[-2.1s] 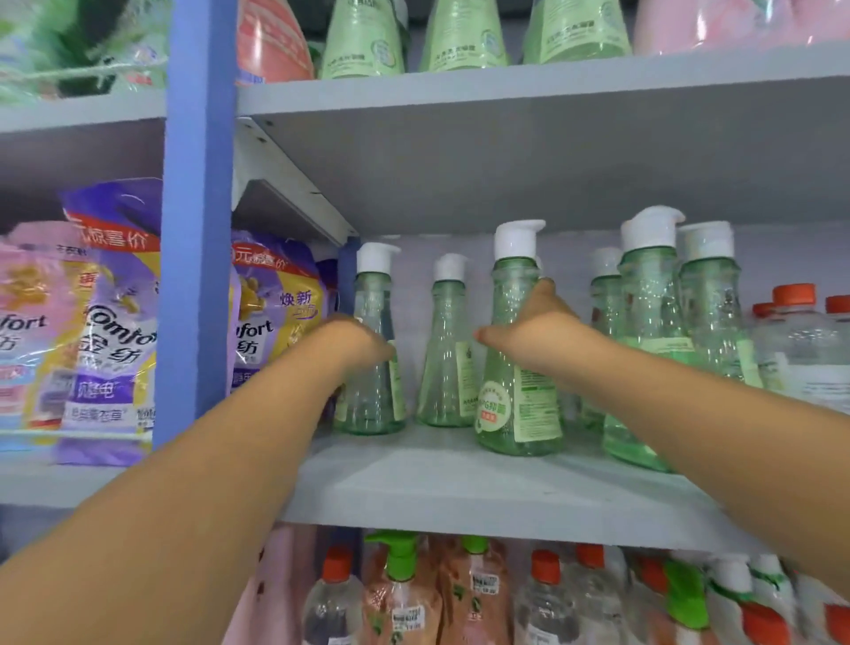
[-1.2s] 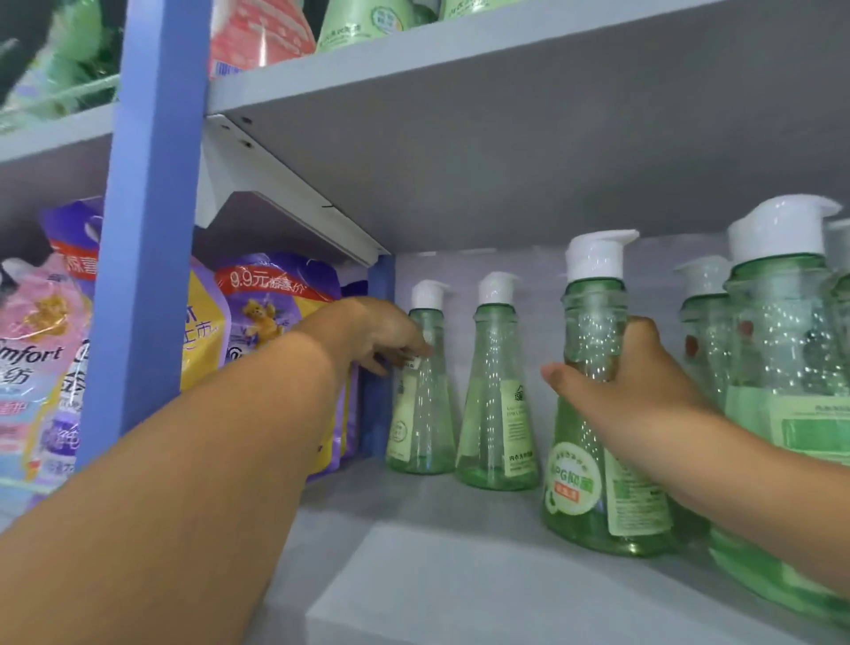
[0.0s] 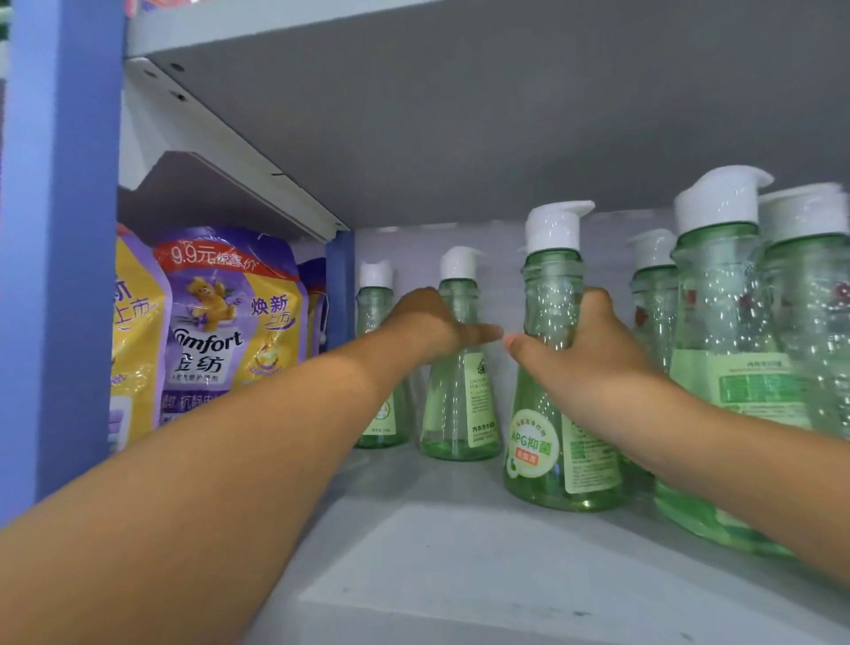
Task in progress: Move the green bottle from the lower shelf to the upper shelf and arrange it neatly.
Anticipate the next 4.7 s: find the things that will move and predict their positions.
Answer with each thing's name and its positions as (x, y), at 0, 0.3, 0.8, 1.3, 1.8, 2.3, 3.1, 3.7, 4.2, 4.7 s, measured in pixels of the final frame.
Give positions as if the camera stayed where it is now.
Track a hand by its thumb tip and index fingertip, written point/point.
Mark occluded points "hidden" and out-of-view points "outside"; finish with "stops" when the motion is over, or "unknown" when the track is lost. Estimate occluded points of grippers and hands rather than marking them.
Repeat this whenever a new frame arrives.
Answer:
green pump bottle: (460, 368) (445, 366) (446, 367) (422, 371) (422, 371) (422, 371) hidden hidden hidden hidden
green pump bottle: (560, 375) (559, 373) (553, 374) (392, 372) (353, 369) stops
green pump bottle: hidden hidden hidden (553, 371) (509, 364) (457, 363) (450, 366) (444, 365) stops
green pump bottle: (817, 346) (817, 346) (817, 346) (817, 346) (817, 346) (817, 346) (817, 346) (817, 346) (817, 346) outside
left hand: (501, 330)/(442, 330) (467, 334)/(435, 331) (459, 317)/(430, 316) (442, 308)/(413, 303) (386, 432)/(321, 364) (386, 459)/(311, 392) (385, 415)/(330, 400) (378, 412)/(328, 402) (376, 410)/(320, 390) (816, 345)/(667, 323)
right hand: (509, 325)/(549, 311) (509, 325)/(551, 312) (512, 317)/(543, 308) (527, 262)/(534, 268) (483, 327)/(481, 326) (439, 333)/(440, 328) (436, 340)/(427, 332) (412, 436)/(438, 391) (408, 466)/(434, 407) (847, 235)/outside

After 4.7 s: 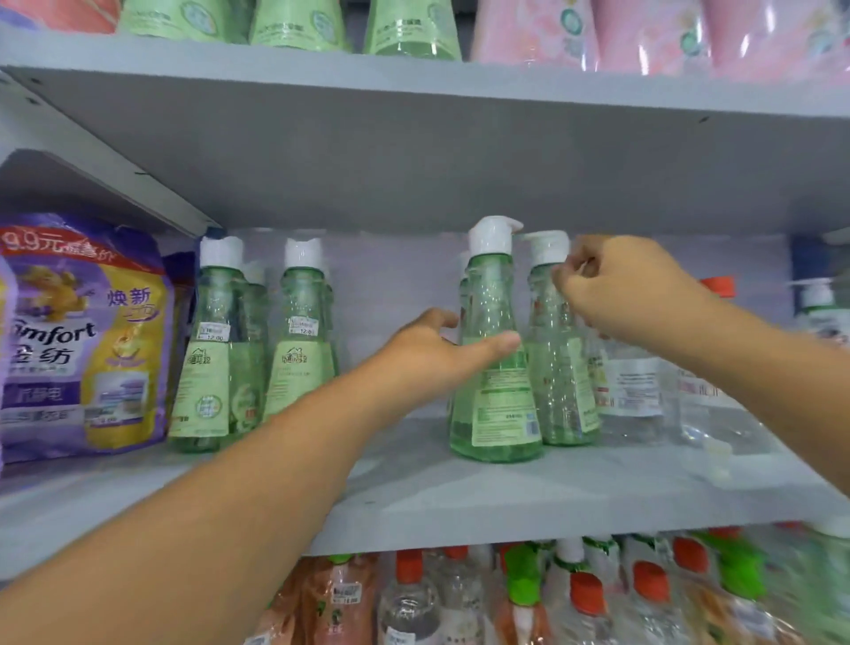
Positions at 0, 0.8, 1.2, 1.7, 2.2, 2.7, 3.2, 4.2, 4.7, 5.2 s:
green pump bottle: (494, 356) (218, 361) (220, 360) (218, 360) (214, 360) (214, 361) (213, 362) (216, 360) (216, 360) (390, 357)
green pump bottle: (559, 348) (410, 354) (385, 356) (385, 356) (388, 353) (500, 352) stops
green pump bottle: (466, 313) (466, 313) (478, 351) (428, 341) (404, 346) (370, 353) (382, 353) (372, 353) (349, 347) (349, 347)
left hand: (523, 334)/(466, 320) (253, 351)/(225, 315) (248, 351)/(226, 328) (246, 351)/(223, 322) (243, 351)/(222, 333) (243, 351)/(226, 324) (241, 352)/(228, 329) (244, 351)/(229, 330) (247, 356)/(223, 326) (403, 360)/(394, 326)
right hand: (553, 268)/(564, 284) (386, 327)/(395, 311) (471, 294)/(504, 315) (400, 343)/(405, 345) (354, 295)/(357, 315) (462, 308)/(521, 345) (385, 313)/(387, 318) (369, 319)/(378, 318) (402, 237)/(422, 266) (465, 335)/(480, 336)

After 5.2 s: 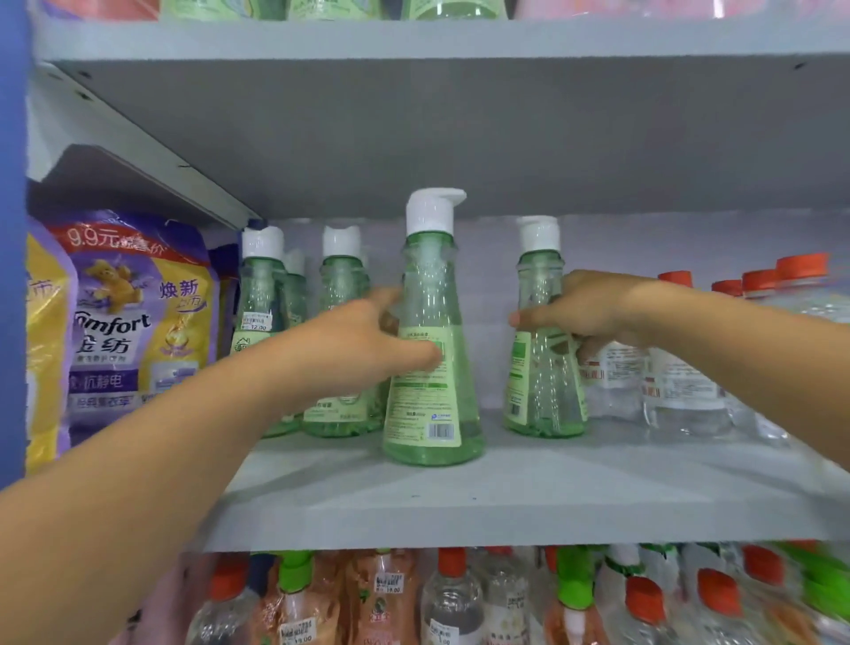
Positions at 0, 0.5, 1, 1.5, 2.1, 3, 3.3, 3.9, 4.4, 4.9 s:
green pump bottle: (432, 346) (424, 341) (424, 342) (423, 342) (419, 345) (422, 343) (419, 343) (415, 342) (422, 334) (422, 334)
green pump bottle: (543, 340) (548, 341) (546, 341) (547, 339) (475, 344) (237, 348) (228, 347) (230, 344) hidden hidden
white pump bottle with green collar: hidden hidden hidden hidden hidden hidden hidden outside outside (741, 346)
left hand: (445, 348)/(435, 313) (431, 310)/(413, 294) (431, 300)/(425, 280) (451, 304)/(415, 276) (407, 276)/(409, 273) (282, 402)/(231, 371) (273, 399)/(224, 377) (296, 387)/(214, 336) outside outside
right hand: (508, 323)/(523, 324) (516, 322)/(524, 323) (514, 321)/(522, 324) (516, 321)/(520, 324) (435, 315)/(440, 318) (388, 381)/(421, 351) (389, 381)/(414, 356) (408, 376)/(435, 346) outside outside

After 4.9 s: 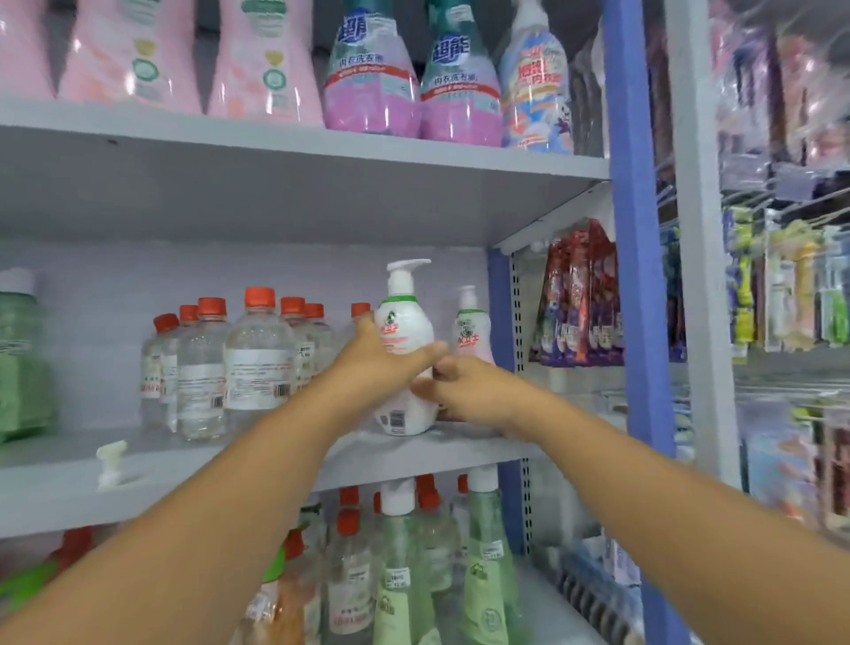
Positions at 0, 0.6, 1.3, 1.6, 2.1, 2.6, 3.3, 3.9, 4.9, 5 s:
green pump bottle: (401, 579) (401, 579) (401, 579) (401, 579) (401, 579) (401, 579) (403, 585) (407, 617) outside outside
green pump bottle: (489, 565) (489, 565) (489, 565) (489, 565) (489, 565) (489, 565) (488, 557) (496, 607) outside outside
white pump bottle with green collar: (404, 356) (386, 358) outside outside outside outside stops
white and pink pump bottle: (471, 339) (466, 350) outside outside outside outside stops
left hand: (445, 340)/(393, 315) (410, 354)/(389, 349) outside outside outside outside (407, 615)/(374, 558) outside/(418, 613) outside outside
right hand: (412, 386)/(407, 390) (445, 347)/(463, 343) outside outside outside outside (460, 556)/(502, 531) outside/(490, 596) outside outside

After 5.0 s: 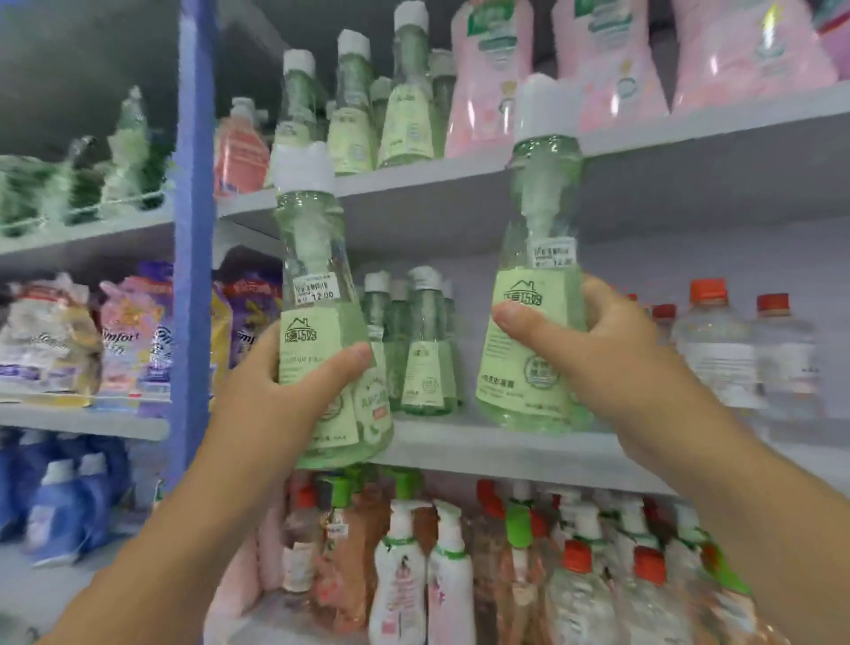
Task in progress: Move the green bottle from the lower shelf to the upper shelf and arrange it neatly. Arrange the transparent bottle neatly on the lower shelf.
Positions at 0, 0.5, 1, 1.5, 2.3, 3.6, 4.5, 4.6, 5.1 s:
green pump bottle: (305, 347) (305, 347) (305, 347) (305, 347) (292, 350) (286, 353) hidden hidden hidden
green pump bottle: (323, 326) (351, 349) (354, 351) (358, 350) (358, 331) stops
green pump bottle: (539, 279) (403, 349) (410, 351) (408, 351) (408, 350) (410, 335) stops
clear bottle with red cap: (715, 359) (715, 359) (715, 359) (715, 359) (715, 359) (715, 359) outside outside outside
clear bottle with red cap: (624, 364) (624, 364) (624, 364) (624, 364) (624, 364) (624, 364) (669, 372) (619, 370) (509, 367)
left hand: (363, 351)/(344, 331) (363, 358)/(347, 349) (357, 372)/(334, 344) (365, 373)/(338, 354) (307, 377)/(284, 359) (481, 355)/(480, 358) (700, 350)/(669, 324) (647, 349)/(625, 324) (533, 350)/(492, 277)
right hand: (499, 317)/(510, 300) (375, 355)/(402, 354) (382, 381)/(427, 347) (379, 383)/(419, 352) (390, 377)/(413, 361) (669, 279)/(709, 256) outside outside (799, 279)/(829, 266)

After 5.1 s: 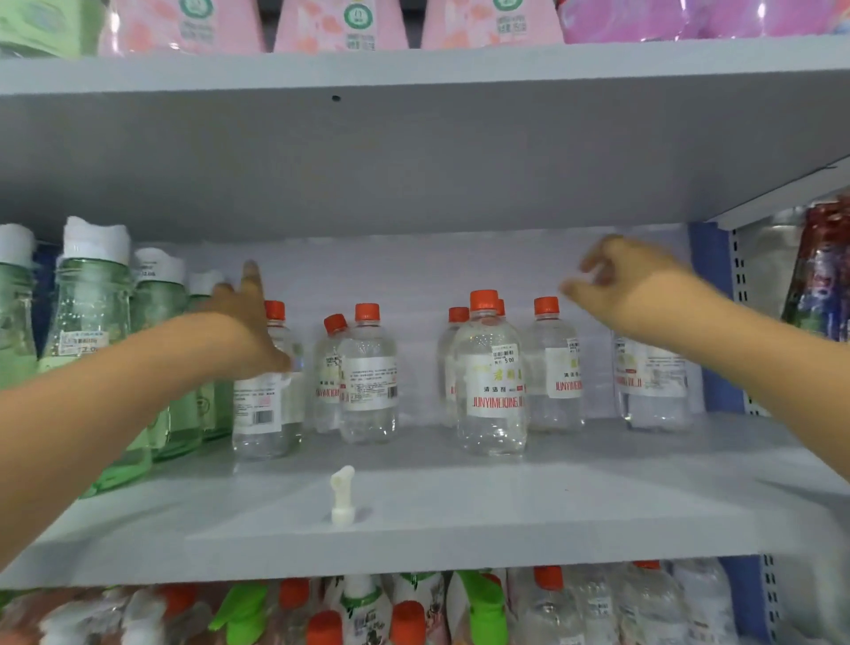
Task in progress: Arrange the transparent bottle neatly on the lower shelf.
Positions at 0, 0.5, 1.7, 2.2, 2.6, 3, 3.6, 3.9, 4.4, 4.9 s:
clear bottle with red cap: (268, 386) (214, 314) stops
clear bottle with red cap: (489, 378) (584, 377) (723, 342) stops
clear bottle with red cap: (368, 378) (373, 378) (272, 322) stops
clear bottle with tilted red cap: (331, 376) (331, 376) (342, 375) (359, 379) (360, 377) (364, 388) stops
clear bottle with red cap: (453, 368) (453, 368) (455, 370) (417, 373) (412, 372) stops
clear bottle with red cap: (500, 370) (500, 370) (500, 370) (500, 370) (500, 370) (500, 370) (477, 372) (464, 372) stops
clear bottle with red cap: (552, 368) (552, 368) (552, 368) (552, 368) (552, 368) (549, 371) (550, 368) (545, 369) (514, 368) (511, 367)
left hand: (299, 362)/(253, 268) (410, 346)/(379, 320) (389, 327)/(371, 315) (382, 355)/(351, 332) (383, 347)/(346, 333) (483, 303)/(463, 293) (492, 321)/(484, 311) (467, 327)/(477, 317) (473, 319)/(465, 311) (473, 318)/(466, 309)
right hand: (558, 280)/(586, 269) (547, 349)/(567, 325) (463, 318)/(487, 319) (410, 324)/(425, 328) (399, 322)/(415, 320) (526, 306)/(546, 308) (530, 318)/(546, 326) (546, 380)/(536, 350) (504, 392)/(522, 359) (496, 400)/(526, 367)

